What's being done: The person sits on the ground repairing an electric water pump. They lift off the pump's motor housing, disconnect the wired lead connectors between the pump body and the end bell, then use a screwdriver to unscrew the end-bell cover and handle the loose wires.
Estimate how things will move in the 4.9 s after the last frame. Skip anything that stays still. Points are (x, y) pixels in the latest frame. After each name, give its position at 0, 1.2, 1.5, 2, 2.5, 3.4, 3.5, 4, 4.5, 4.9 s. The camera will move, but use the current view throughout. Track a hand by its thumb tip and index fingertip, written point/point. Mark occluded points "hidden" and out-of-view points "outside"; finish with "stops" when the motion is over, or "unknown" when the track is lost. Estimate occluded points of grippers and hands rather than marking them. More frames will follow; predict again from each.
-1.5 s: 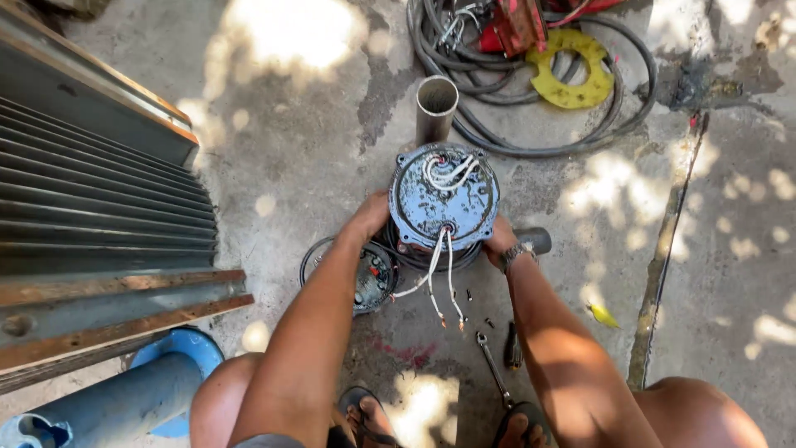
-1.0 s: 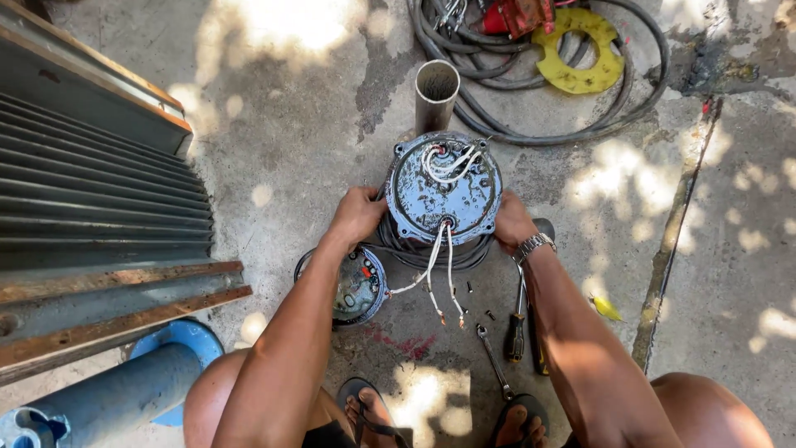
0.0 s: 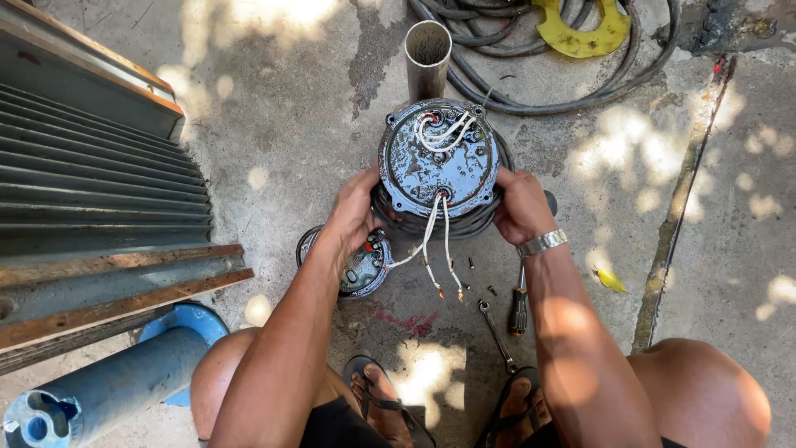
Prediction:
coiled black power cable: (442, 218) (464, 150) (455, 150) (416, 242) (320, 264) (310, 261) stops
left hand: (381, 160)/(389, 178) (411, 135)/(411, 130) (401, 141)/(402, 124) (372, 238)/(379, 218) (289, 247)/(287, 231) (437, 153)/(425, 121) (459, 150)/(448, 122) (455, 122)/(448, 133) (456, 123)/(448, 131) (424, 150)/(411, 106)
right hand: (492, 177)/(490, 177) (513, 131)/(533, 88) (502, 127)/(524, 86) (463, 286)/(464, 242) (469, 301)/(461, 282) (519, 270)/(515, 265) (515, 279)/(514, 275) (507, 269)/(509, 263) (505, 268)/(506, 261) (512, 277)/(513, 271)

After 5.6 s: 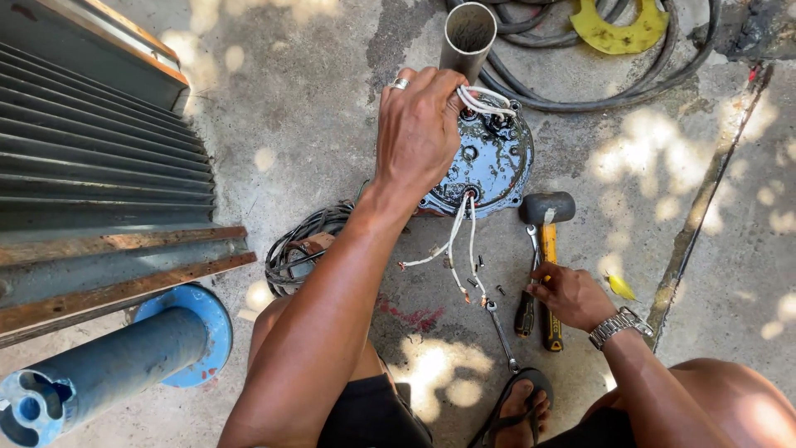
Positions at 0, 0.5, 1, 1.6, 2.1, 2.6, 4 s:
black and yellow screwdriver: (526, 306) (526, 306) (532, 282) (522, 239) (571, 183) (655, 144) (566, 126)
left hand: (454, 97)/(463, 85) (456, 89)/(461, 86) (483, 80)/(475, 84) (477, 83)/(479, 88) (474, 99)/(468, 104) (434, 122)/(455, 109) (438, 127)/(454, 110)
right hand: (530, 287)/(537, 283) (536, 284)/(544, 281) (517, 294)/(537, 312) (512, 239)/(513, 244) (566, 200)/(561, 196) (649, 165)/(678, 126) (571, 150)/(578, 120)

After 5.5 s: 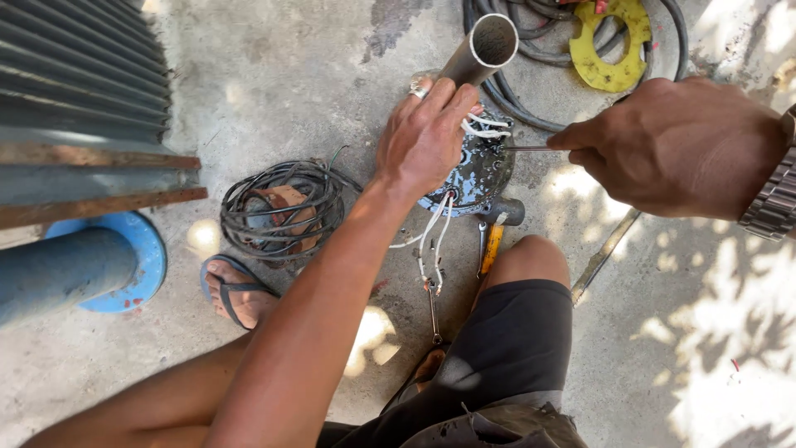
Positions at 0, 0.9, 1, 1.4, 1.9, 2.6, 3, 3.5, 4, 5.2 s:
black and yellow screwdriver: (557, 148) (554, 136) (555, 135) (593, 218) (461, 265) (460, 274) stops
left hand: (452, 108)/(470, 99) (455, 106)/(471, 96) (458, 101)/(472, 100) (483, 117)/(480, 104) (503, 116)/(487, 110) (518, 101)/(500, 107) (532, 103)/(514, 104) (537, 103)/(515, 105) (532, 101)/(509, 105) (530, 102)/(511, 105)
right hand: (588, 147)/(566, 149) (621, 139)/(562, 131) (618, 136)/(565, 123) (597, 233)/(586, 213) (462, 281)/(464, 265) (459, 260)/(464, 253) (457, 261)/(461, 255) (454, 261)/(461, 257) (452, 266)/(460, 264) (449, 278)/(457, 270)

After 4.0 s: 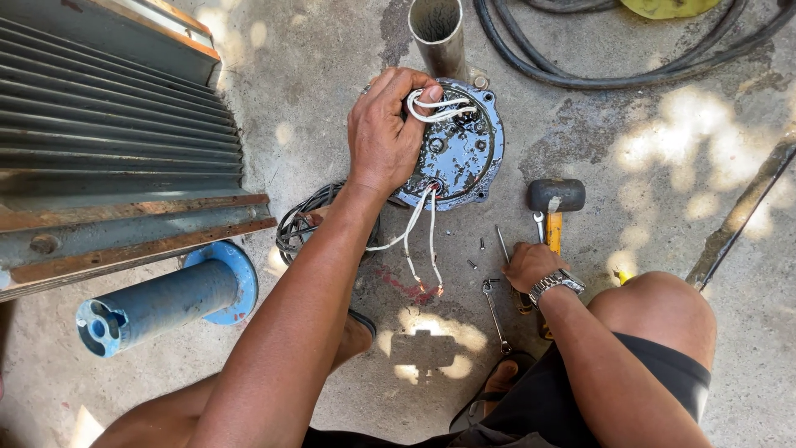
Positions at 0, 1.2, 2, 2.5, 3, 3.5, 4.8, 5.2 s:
black and yellow screwdriver: (514, 274) (511, 275) (556, 217) (529, 273) (492, 273) (475, 272) (457, 258) (537, 255)
left hand: (436, 87)/(431, 96) (439, 88)/(432, 95) (443, 91)/(439, 92) (439, 104)/(439, 109) (451, 113)/(446, 107) (449, 119)/(447, 103) (445, 115)/(447, 94) (435, 111)/(444, 92)
right hand: (508, 268)/(520, 264) (507, 281)/(520, 271) (546, 226)/(549, 199) (537, 289)/(540, 259) (514, 286)/(510, 250) (499, 276)/(501, 245) (474, 262)/(484, 231) (556, 265)/(563, 232)

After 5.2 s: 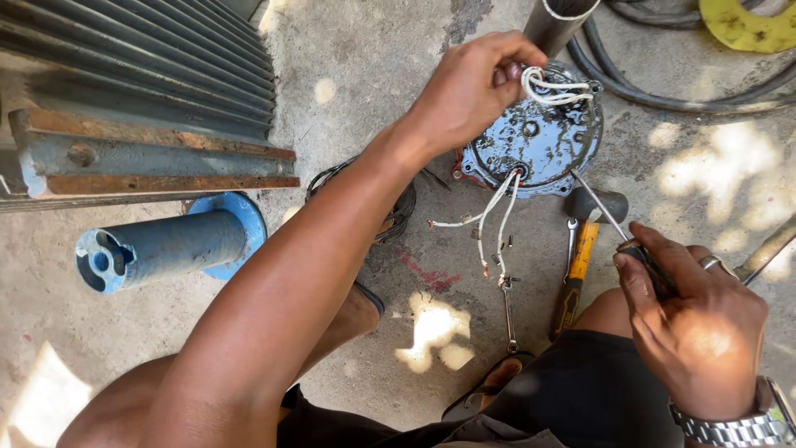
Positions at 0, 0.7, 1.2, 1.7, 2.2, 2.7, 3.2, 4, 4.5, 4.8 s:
black and yellow screwdriver: (629, 246) (628, 223) (627, 223) (625, 231) (570, 197) (601, 148) (641, 135) (537, 239) (533, 235) (534, 232)
left hand: (520, 85)/(539, 66) (495, 86)/(501, 80) (488, 82)/(500, 72) (490, 82)/(498, 84) (486, 79)/(498, 83) (485, 96)/(503, 56) (498, 128)/(494, 106) (524, 123)/(512, 60) (557, 93)/(539, 99) (555, 86)/(536, 104)
right hand: (629, 263)/(640, 230) (626, 225)/(638, 202) (628, 237)/(633, 210) (623, 241)/(627, 219) (576, 208)/(576, 177) (620, 149)/(592, 136) (666, 146)/(649, 128) (527, 257)/(543, 246) (537, 255)/(539, 253) (535, 254)/(538, 252)

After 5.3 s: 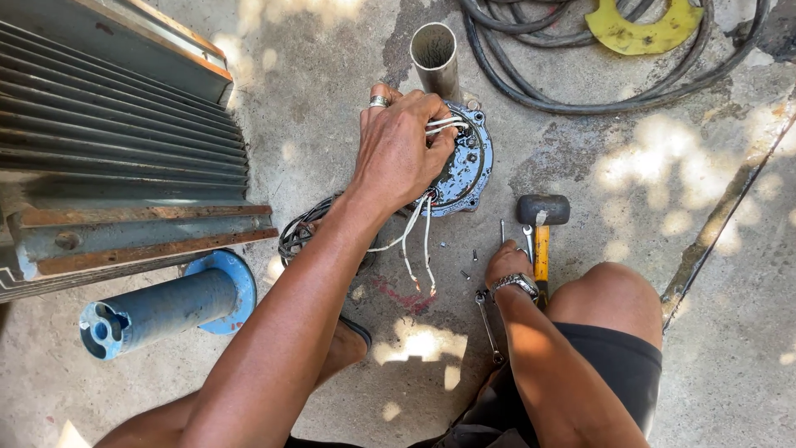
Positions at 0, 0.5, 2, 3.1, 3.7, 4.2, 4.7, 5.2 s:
left hand: (447, 135)/(442, 135) (441, 131)/(443, 129) (437, 133)/(434, 120) (384, 150)/(384, 157) (379, 145)/(373, 160) (381, 156)/(379, 170) (383, 158)/(385, 168) (379, 159)/(384, 166)

